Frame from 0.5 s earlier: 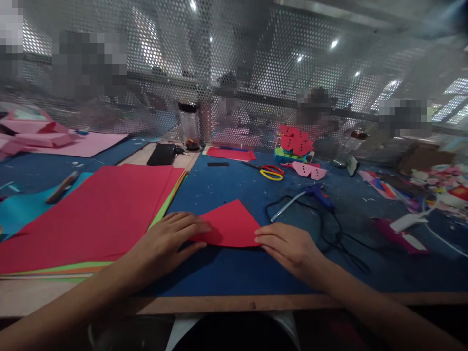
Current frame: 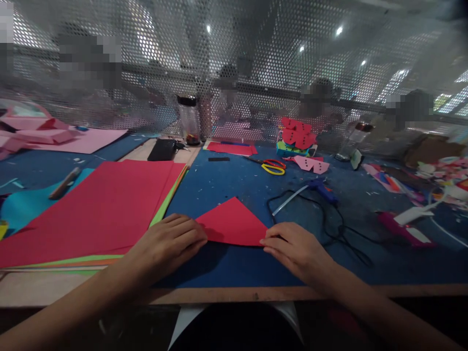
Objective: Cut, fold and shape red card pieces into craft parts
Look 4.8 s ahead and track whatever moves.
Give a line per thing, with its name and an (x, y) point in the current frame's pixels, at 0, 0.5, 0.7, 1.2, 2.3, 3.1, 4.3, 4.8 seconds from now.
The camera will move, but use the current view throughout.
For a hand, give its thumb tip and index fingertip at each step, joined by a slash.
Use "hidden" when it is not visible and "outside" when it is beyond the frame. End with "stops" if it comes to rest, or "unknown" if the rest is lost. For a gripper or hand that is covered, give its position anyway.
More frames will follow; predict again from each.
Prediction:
left hand: (203, 240)/(208, 242) (202, 254)/(204, 258) (202, 252)/(202, 256) (203, 250)/(202, 257) (221, 248)/(220, 257) (223, 248)/(221, 254) (227, 248)/(225, 254) (229, 248)/(224, 254)
right hand: (270, 248)/(262, 244) (271, 254)/(268, 256) (270, 253)/(269, 256) (253, 253)/(255, 257) (238, 254)/(242, 255) (237, 251)/(242, 253) (252, 249)/(257, 252) (268, 248)/(274, 251)

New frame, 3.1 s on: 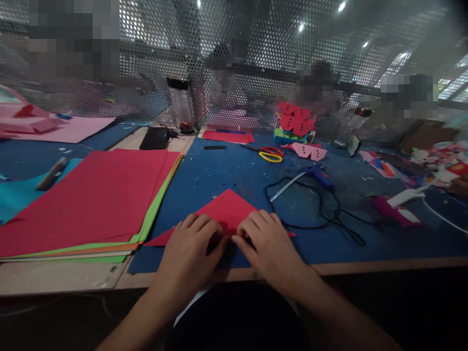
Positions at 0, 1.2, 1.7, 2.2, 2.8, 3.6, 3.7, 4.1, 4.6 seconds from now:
left hand: (221, 233)/(220, 239) (226, 233)/(223, 239) (227, 233)/(223, 239) (227, 232)/(222, 239) (224, 234)/(219, 240) (209, 235)/(205, 239) (205, 235)/(201, 238) (196, 237)/(194, 240) (193, 234)/(190, 240)
right hand: (235, 236)/(240, 237) (250, 233)/(255, 236) (266, 232)/(271, 235) (276, 230)/(279, 234) (281, 230)/(284, 234) stops

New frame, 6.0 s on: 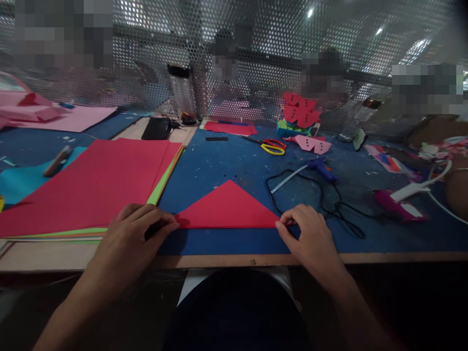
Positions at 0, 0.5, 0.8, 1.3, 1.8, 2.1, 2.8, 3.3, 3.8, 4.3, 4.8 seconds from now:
left hand: (177, 221)/(174, 223) (175, 221)/(171, 225) (173, 221)/(168, 225) (172, 223)/(167, 228) (173, 223)/(167, 228) (171, 222)/(166, 228) (172, 221)/(164, 226) (165, 222)/(167, 221) (198, 231)/(200, 224) (210, 223)/(207, 228) (216, 227)/(213, 232)
right hand: (281, 223)/(284, 226) (281, 222)/(284, 226) (281, 222)/(284, 225) (281, 222)/(283, 225) (281, 222)/(283, 225) (280, 222)/(284, 225) (280, 222)/(284, 225) (280, 222)/(284, 225) (280, 222)/(283, 225) (272, 222)/(275, 220) (243, 233)/(247, 233)

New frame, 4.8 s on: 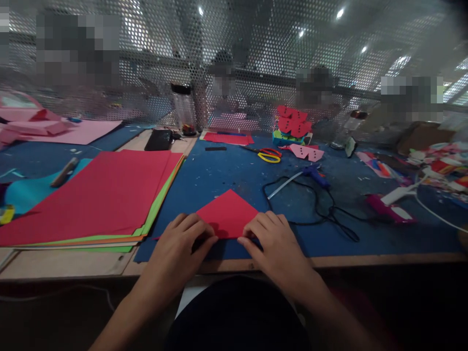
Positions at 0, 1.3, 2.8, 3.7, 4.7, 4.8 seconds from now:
left hand: (216, 233)/(213, 238) (223, 233)/(218, 239) (212, 233)/(212, 237) (201, 233)/(194, 237) (185, 232)/(175, 236) (182, 232)/(173, 235)
right hand: (242, 239)/(246, 239) (262, 231)/(263, 236) (286, 233)/(282, 231) stops

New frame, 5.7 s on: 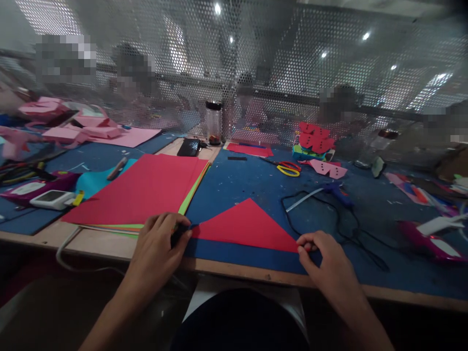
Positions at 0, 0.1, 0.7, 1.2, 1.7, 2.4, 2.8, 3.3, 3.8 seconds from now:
left hand: (188, 229)/(188, 224) (187, 229)/(188, 223) (195, 233)/(204, 226) (235, 244)/(242, 243) (239, 240)/(242, 242) (239, 241)/(240, 247) (231, 239)/(231, 245) (227, 235)/(222, 240) (217, 231)/(211, 236)
right hand: (304, 248)/(300, 245) (305, 249)/(300, 245) (310, 250)/(302, 245) (311, 246)/(305, 243) (265, 247)/(262, 248) (263, 250)/(263, 252) (262, 246)/(268, 250) (274, 248)/(280, 254) (284, 250)/(289, 256)

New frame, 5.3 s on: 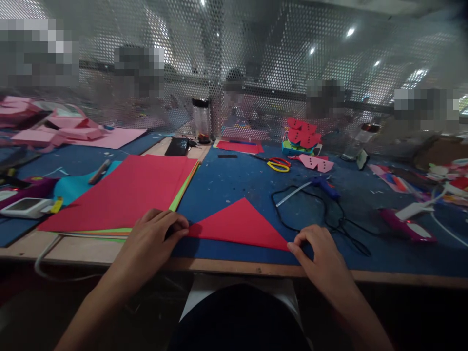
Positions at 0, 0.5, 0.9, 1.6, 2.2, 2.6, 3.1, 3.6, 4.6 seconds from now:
left hand: (188, 227)/(186, 227) (183, 226)/(188, 226) (211, 236)/(217, 239) (221, 233)/(220, 241) (223, 233)/(219, 241) (223, 234)/(218, 240) (223, 235)/(226, 239) (229, 235)/(226, 241) (230, 234)/(226, 242)
right hand: (290, 242)/(297, 247) (297, 243)/(296, 242) (296, 242)/(295, 242) (295, 239)/(291, 236) (241, 238)/(246, 243) (242, 237)/(246, 242) (242, 237)/(244, 240) (248, 238)/(250, 242) (263, 242)/(267, 248)

